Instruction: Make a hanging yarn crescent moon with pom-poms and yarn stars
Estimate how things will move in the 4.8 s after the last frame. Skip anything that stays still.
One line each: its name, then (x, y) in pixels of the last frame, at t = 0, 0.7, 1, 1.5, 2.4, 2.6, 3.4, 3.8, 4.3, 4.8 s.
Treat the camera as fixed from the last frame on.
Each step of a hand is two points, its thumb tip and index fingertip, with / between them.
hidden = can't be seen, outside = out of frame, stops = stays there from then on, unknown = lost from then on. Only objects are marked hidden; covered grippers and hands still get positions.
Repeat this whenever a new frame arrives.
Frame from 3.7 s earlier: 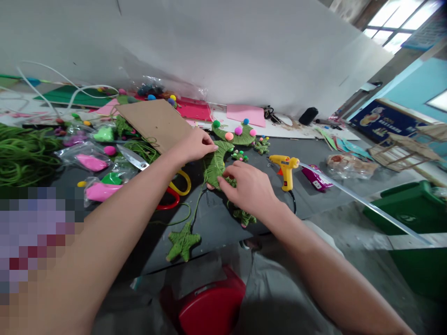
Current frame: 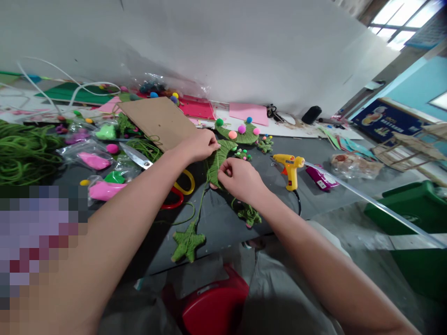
right hand: (223, 175)/(223, 178) (223, 178)/(222, 180) (222, 183)/(222, 186) (222, 186)/(221, 186) (220, 174)/(220, 170) (215, 172)/(216, 157) (216, 176)/(216, 167) (213, 168)/(216, 151) (214, 166)/(216, 156) (216, 177)/(216, 164)

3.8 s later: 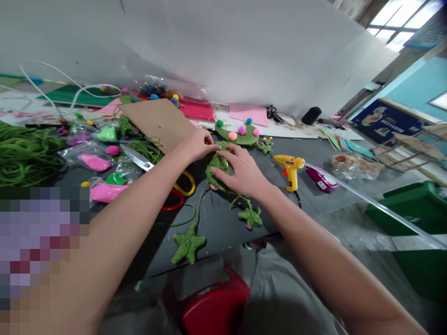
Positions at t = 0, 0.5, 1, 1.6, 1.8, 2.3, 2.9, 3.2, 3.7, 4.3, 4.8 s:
short green yarn strand: (219, 160) (219, 160) (219, 160) (219, 160) (219, 159) (218, 160) (219, 162) (218, 161) (219, 161) (220, 159) (240, 168)
left hand: (221, 147)/(212, 149) (221, 148)/(212, 149) (221, 148)/(212, 149) (220, 148)/(212, 150) (221, 148)/(212, 150) (221, 148)/(212, 150) (221, 149)/(212, 150) (221, 149)/(212, 150) (220, 149)/(212, 150) (220, 144)/(211, 149) (243, 141)/(237, 151)
right hand: (214, 170)/(216, 153) (214, 167)/(216, 157) (216, 178)/(217, 165) (221, 173)/(222, 168) (220, 163)/(224, 169) (221, 168)/(221, 171) (223, 174)/(219, 173) (221, 173)/(218, 172) (221, 178)/(218, 177) (228, 176)/(223, 178) (243, 185)/(245, 189)

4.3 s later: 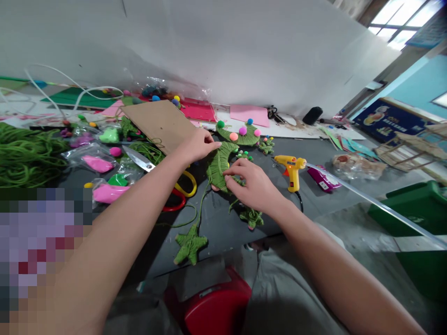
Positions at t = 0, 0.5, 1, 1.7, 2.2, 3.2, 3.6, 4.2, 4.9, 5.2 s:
small green yarn star with pom-poms: (244, 155) (244, 155) (244, 155) (244, 155) (244, 155) (244, 155) (246, 156) (258, 153) (224, 193) (221, 193)
short green yarn strand: (221, 160) (244, 170) (236, 210) (233, 202) (229, 204) (232, 207) (233, 203) (232, 200) (240, 240) (240, 240)
left hand: (222, 144)/(212, 149) (245, 142)/(238, 152) (225, 222)/(220, 222) (235, 213)/(232, 215) (234, 209)/(228, 210) (238, 219)/(230, 234) (233, 222)/(233, 237) (229, 222)/(230, 213) (225, 207)/(215, 190) (222, 203)/(210, 190)
right hand: (229, 177)/(224, 179) (244, 186)/(246, 190) (243, 196)/(244, 198) (236, 199)/(237, 201) (230, 201)/(231, 205) (233, 196)/(233, 200) (244, 162)/(250, 150) (250, 162)/(255, 147) (240, 188)/(224, 185) (239, 177)/(225, 185)

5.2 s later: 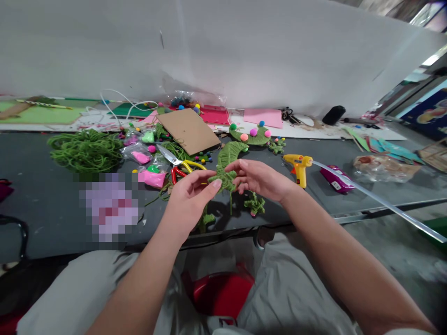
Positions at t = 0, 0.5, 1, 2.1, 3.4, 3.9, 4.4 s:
small green yarn star with pom-poms: (225, 178) (230, 186) (232, 184) (249, 182) (234, 213) stops
short green yarn strand: (230, 203) (230, 203) (230, 203) (232, 194) (230, 191) (235, 193) (234, 190)
left hand: (223, 183)/(217, 176) (228, 187)/(222, 182) (226, 185)/(220, 181) (232, 201)/(226, 205) (230, 193)/(230, 189) (240, 202)/(233, 198) (239, 203)/(237, 201)
right hand: (237, 164)/(229, 172) (233, 184)/(233, 186) (228, 206)/(226, 172) (250, 198)/(249, 172) (236, 231)/(232, 203) (244, 200)/(230, 196) (262, 196)/(269, 202)

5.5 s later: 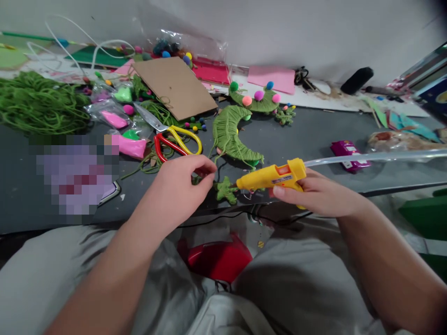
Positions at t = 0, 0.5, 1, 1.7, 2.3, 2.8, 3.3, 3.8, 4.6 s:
yellow hot glue gun: hidden (270, 177) (271, 177) (277, 175) (273, 172) (275, 172) (310, 157) (306, 130) (307, 134)
short green yarn strand: (218, 167) (218, 167) (218, 167) (218, 167) (218, 167) (218, 167) (218, 167) (225, 163) (229, 166)
left hand: (214, 175)/(216, 175) (222, 195)/(222, 183) (224, 197)/(223, 186) (225, 196)/(222, 182) (225, 196)/(221, 182) (224, 195)/(222, 182) (225, 195)/(221, 182) (222, 176)/(224, 175) (229, 182)/(224, 179)

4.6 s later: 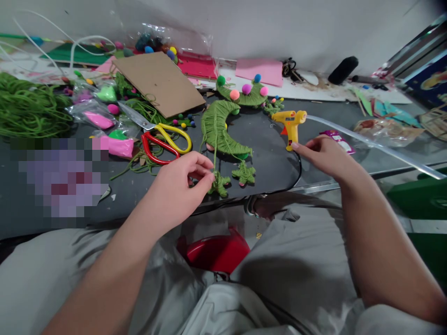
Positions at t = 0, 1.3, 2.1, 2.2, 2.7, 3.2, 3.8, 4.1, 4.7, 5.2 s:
short green yarn strand: (215, 160) (213, 163) (213, 168) stops
left hand: (216, 176)/(212, 173) (217, 178)/(211, 169) (208, 181)/(208, 187) (209, 182)/(207, 187) (211, 184)/(209, 187) (212, 182)/(208, 186) (215, 189)/(210, 193) (215, 189)/(211, 192) (215, 189)/(210, 192) (207, 206)/(211, 199)
right hand: (294, 146)/(305, 152) (215, 170)/(209, 169) (219, 171)/(216, 168) stops

